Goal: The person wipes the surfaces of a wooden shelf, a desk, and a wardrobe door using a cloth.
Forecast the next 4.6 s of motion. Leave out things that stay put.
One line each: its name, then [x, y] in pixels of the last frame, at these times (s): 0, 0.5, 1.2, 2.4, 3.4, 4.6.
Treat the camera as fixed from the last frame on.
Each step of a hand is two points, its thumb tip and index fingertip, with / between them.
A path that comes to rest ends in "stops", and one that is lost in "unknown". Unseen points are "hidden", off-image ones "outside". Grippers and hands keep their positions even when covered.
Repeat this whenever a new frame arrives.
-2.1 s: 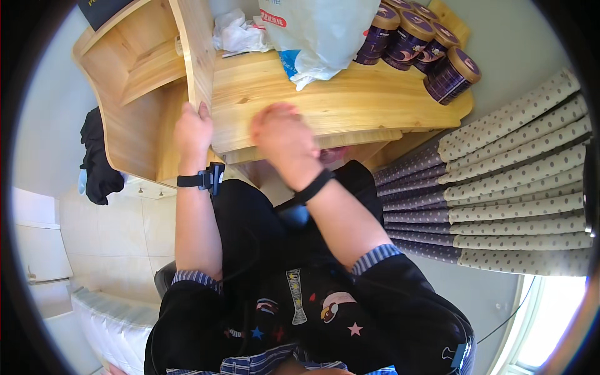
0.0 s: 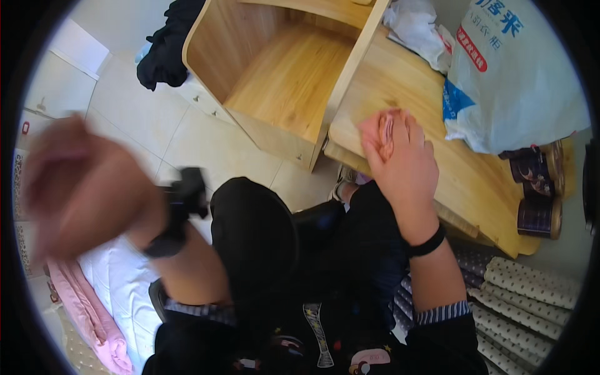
pink-orange cloth: [382, 131] [384, 151] [313, 185] [243, 147] [280, 201] [249, 178]
wooden cabinet door: [277, 145] [277, 148] [265, 157] [251, 157] [244, 157] [238, 158]
right hand: [373, 139]/[396, 116] [377, 160]/[391, 136] [318, 201]/[316, 180] [243, 147]/[252, 143] [282, 179]/[272, 183] [246, 165]/[244, 159]

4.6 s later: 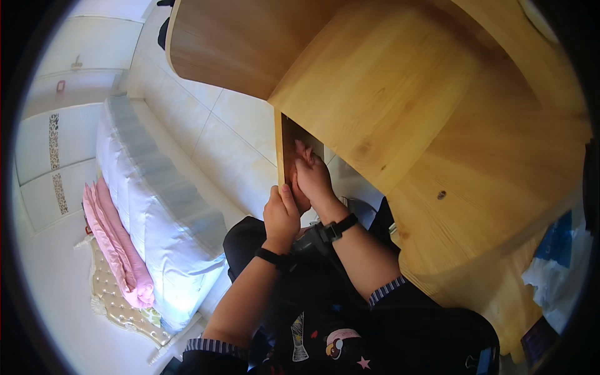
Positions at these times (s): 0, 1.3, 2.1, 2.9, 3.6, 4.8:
pink-orange cloth: [302, 169] [305, 208] [299, 201] [491, 319] [498, 301] [463, 224]
wooden cabinet door: [289, 155] [299, 155] [287, 151] [308, 130] [334, 130] hidden
left hand: [288, 182]/[288, 193] [278, 181]/[274, 190] [279, 183]/[276, 192] [314, 163]/[311, 172] [366, 142]/[377, 149] [527, 154]/[498, 59]
right hand: [301, 154]/[301, 142] [292, 176]/[294, 179] [293, 166]/[285, 176] [490, 314]/[507, 301] [490, 300]/[505, 293] [451, 247]/[463, 214]

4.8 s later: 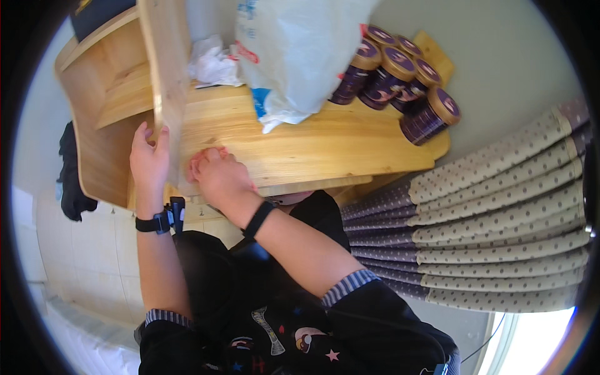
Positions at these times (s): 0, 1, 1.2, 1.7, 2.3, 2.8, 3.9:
pink-orange cloth: [202, 163] [238, 162] [290, 159] [428, 151] [383, 167] [290, 201] [346, 190]
wooden keyboard tray: [286, 188] [286, 188] [286, 188] [286, 188] [284, 190] [274, 209] [273, 214]
left hand: [156, 124]/[144, 118] [173, 118]/[159, 122] [168, 120]/[154, 123] [176, 159]/[167, 169] [239, 196]/[241, 213] [244, 235]/[240, 255] [208, 240]/[217, 231]
right hand: [207, 174]/[201, 162] [251, 175]/[252, 154] [297, 170]/[291, 153] [427, 153]/[426, 150] [378, 168]/[388, 162] [287, 206]/[289, 195] [337, 184]/[343, 178]

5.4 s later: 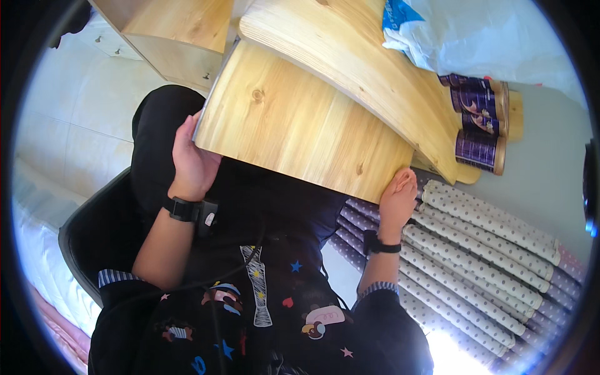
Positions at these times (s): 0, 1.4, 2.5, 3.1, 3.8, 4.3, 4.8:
pink-orange cloth: [402, 181] [209, 128] [389, 192] [377, 161] [278, 95] [358, 164] [370, 139]
wooden keyboard tray: [302, 127] [300, 132] [328, 146] [314, 133] [322, 140] stops
left hand: [197, 112]/[221, 102] [165, 130]/[180, 136] [248, 82]/[209, 81] [255, 88]/[218, 86] [242, 86]/[214, 83] [238, 85]/[212, 84] [241, 88]/[212, 90]
right hand: [397, 176]/[408, 175] [207, 150]/[205, 122] [390, 188]/[393, 191] [375, 145]/[383, 149] [255, 116]/[266, 99] [355, 162]/[358, 159] [363, 140]/[370, 127]

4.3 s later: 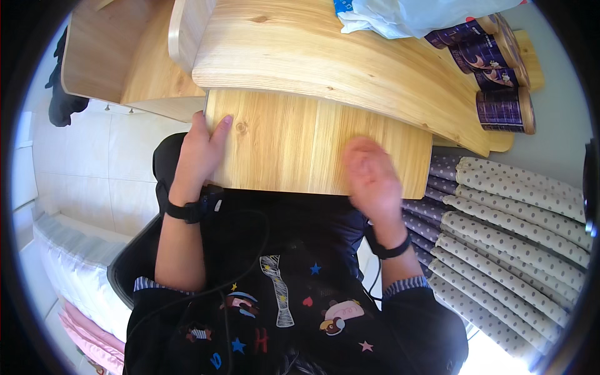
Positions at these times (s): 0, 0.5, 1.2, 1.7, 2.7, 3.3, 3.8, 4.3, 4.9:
pink-orange cloth: [362, 157] [375, 129] [414, 165] [365, 172] [370, 171] [420, 166] [425, 167] [418, 204] [422, 162]
left hand: [227, 115]/[210, 118] [232, 116]/[211, 124] [231, 117]/[217, 122] [223, 117]/[213, 121] [220, 121]/[203, 115] [327, 192]/[327, 150] [306, 174]/[325, 150] stops
right hand: [358, 157]/[360, 153] [367, 132]/[372, 117] [398, 162]/[401, 157] [367, 177]/[373, 170] [361, 177]/[366, 168] [420, 168]/[429, 151] [422, 166]/[431, 152] [415, 204]/[427, 187] [424, 164]/[431, 148]

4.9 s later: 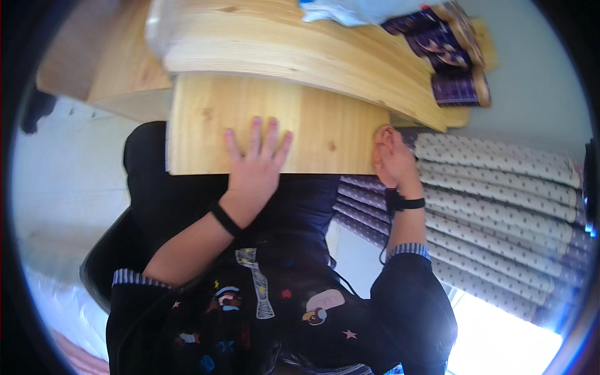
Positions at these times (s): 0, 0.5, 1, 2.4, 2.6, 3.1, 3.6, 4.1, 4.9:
pink-orange cloth: [384, 142] [307, 124] [194, 93] [191, 133] [196, 100] [187, 146] [203, 36] [248, 43] [269, 53]
wooden keyboard tray: [283, 128] [283, 128] [257, 114] [263, 111] [267, 109] [265, 114] [262, 99] [278, 86] hidden
left hand: [275, 157]/[291, 132] [280, 155]/[285, 131] [237, 155]/[229, 183] [217, 141]/[226, 145] [221, 141]/[230, 144] [221, 148]/[227, 154] [220, 105]/[220, 128] [230, 67]/[232, 76] [221, 98]/[219, 113]
right hand: [386, 144]/[392, 129] [308, 138]/[306, 123] [202, 102]/[194, 82] [199, 136]/[189, 126] [201, 119]/[195, 109] [197, 146]/[188, 145] [195, 43]/[206, 27] [244, 40]/[260, 34] [266, 50]/[273, 42]

